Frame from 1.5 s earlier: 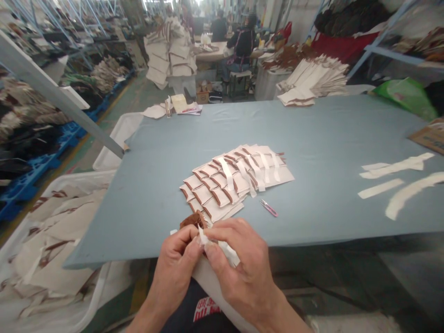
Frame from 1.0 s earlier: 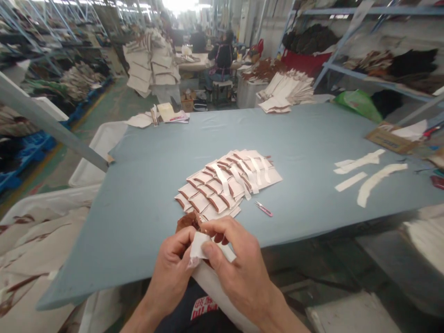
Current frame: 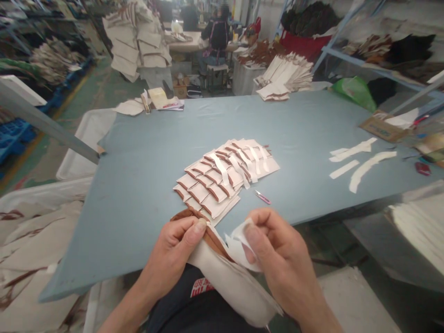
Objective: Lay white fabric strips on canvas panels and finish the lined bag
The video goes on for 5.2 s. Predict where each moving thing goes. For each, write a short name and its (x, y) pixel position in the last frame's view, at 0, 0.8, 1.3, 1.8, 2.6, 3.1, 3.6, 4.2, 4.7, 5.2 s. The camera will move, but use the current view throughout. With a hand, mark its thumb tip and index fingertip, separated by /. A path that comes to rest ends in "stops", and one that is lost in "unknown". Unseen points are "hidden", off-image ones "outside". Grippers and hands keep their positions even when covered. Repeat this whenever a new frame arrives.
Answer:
canvas bag with brown lining: (219, 266) (207, 255) (204, 259) (202, 265) (201, 266) (199, 255) (193, 239) (194, 232) (204, 260) (205, 267)
white fabric strip: (240, 244) (221, 251) (214, 245) (216, 249) (219, 253) (217, 247) (217, 242) (213, 246) (211, 249) (225, 278)
left hand: (206, 222)/(205, 248) (191, 213)/(204, 244) (179, 219)/(208, 243) (182, 225)/(210, 250) (205, 239)/(206, 257) (205, 240)/(207, 253) (201, 235)/(209, 245) (207, 236)/(214, 244) (200, 232)/(197, 243) (204, 226)/(202, 239)
right hand: (241, 224)/(243, 237) (222, 240)/(227, 259) (216, 235)/(219, 249) (217, 242)/(218, 255) (213, 241)/(215, 255) (212, 238)/(214, 251) (211, 233)/(215, 246) (215, 227)/(220, 242) (211, 233)/(215, 245) (264, 293)/(270, 309)

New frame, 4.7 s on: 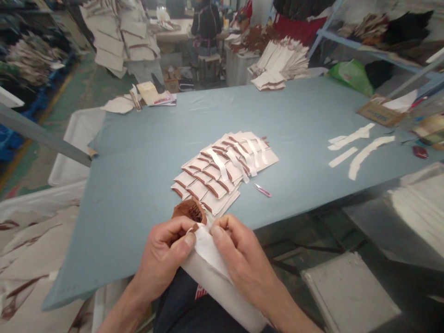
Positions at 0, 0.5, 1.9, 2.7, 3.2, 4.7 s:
canvas bag with brown lining: (205, 264) (206, 272) (205, 279) (190, 287) (198, 270) (192, 318)
white fabric strip: (212, 252) (229, 283) (221, 306) (209, 320) (208, 326) outside
left hand: (199, 234)/(197, 245) (203, 228)/(202, 242) (203, 250)/(221, 257) (198, 257)/(190, 271) (180, 283)/(196, 269) outside
right hand: (211, 234)/(216, 247) (271, 295)/(279, 311) (222, 256)/(230, 259) (221, 270)/(222, 276) (225, 271)/(223, 281) outside

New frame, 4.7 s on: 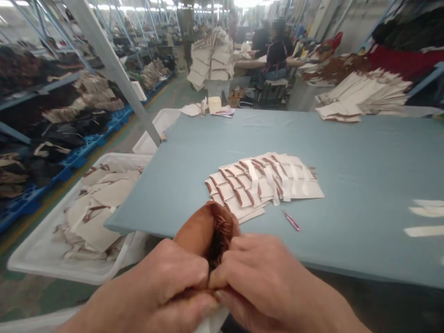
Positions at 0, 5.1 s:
canvas bag with brown lining: (207, 250) (128, 179)
canvas bag with brown lining: (222, 203) (208, 213)
left hand: (215, 284)/(188, 301) (206, 200)/(205, 205)
right hand: (220, 283)/(225, 294) (211, 230)/(219, 214)

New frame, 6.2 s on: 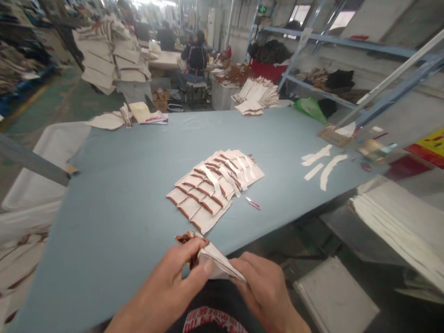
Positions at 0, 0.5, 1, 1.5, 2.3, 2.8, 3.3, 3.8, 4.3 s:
canvas bag with brown lining: (212, 259) (217, 266) (227, 278) (241, 301) (251, 310) (267, 319) (262, 280) (275, 276) (264, 262)
left hand: (206, 257)/(209, 263) (213, 268)/(211, 289) (220, 268)/(215, 294) (237, 286)/(226, 310) (247, 296)/(243, 329) (260, 303)/(256, 326) (260, 280)/(258, 298) (271, 267)/(268, 286) (267, 260)/(269, 279)
right hand: (233, 271)/(229, 269) (222, 271)/(229, 273) (232, 271)/(233, 276) (234, 294)/(246, 295) (252, 296)/(259, 308) (264, 294)/(271, 312) (271, 277)/(277, 290) (273, 264)/(272, 264) (273, 252)/(273, 266)

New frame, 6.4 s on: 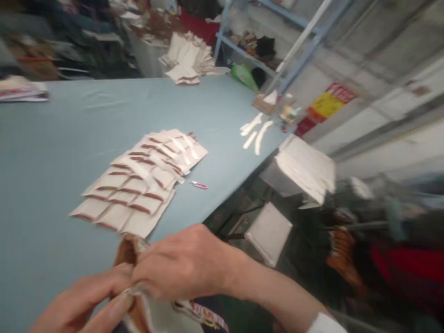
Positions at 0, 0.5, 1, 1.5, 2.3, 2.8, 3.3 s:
canvas bag with brown lining: hidden hidden (206, 257) (162, 266) outside outside outside

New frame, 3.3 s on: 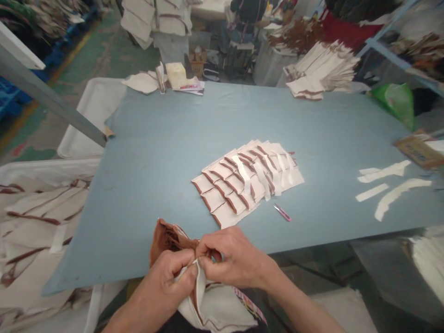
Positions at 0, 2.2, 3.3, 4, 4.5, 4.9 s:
canvas bag with brown lining: (198, 282) hidden (214, 325) outside (186, 313) (188, 300)
white fabric strip: (241, 172) (241, 161) (245, 286) (246, 317) (223, 284) (213, 286)
right hand: (207, 259)/(203, 266) (239, 161)/(239, 165) (230, 279)/(228, 291) (220, 321)/outside (221, 307)/(227, 298) (211, 295)/(217, 295)

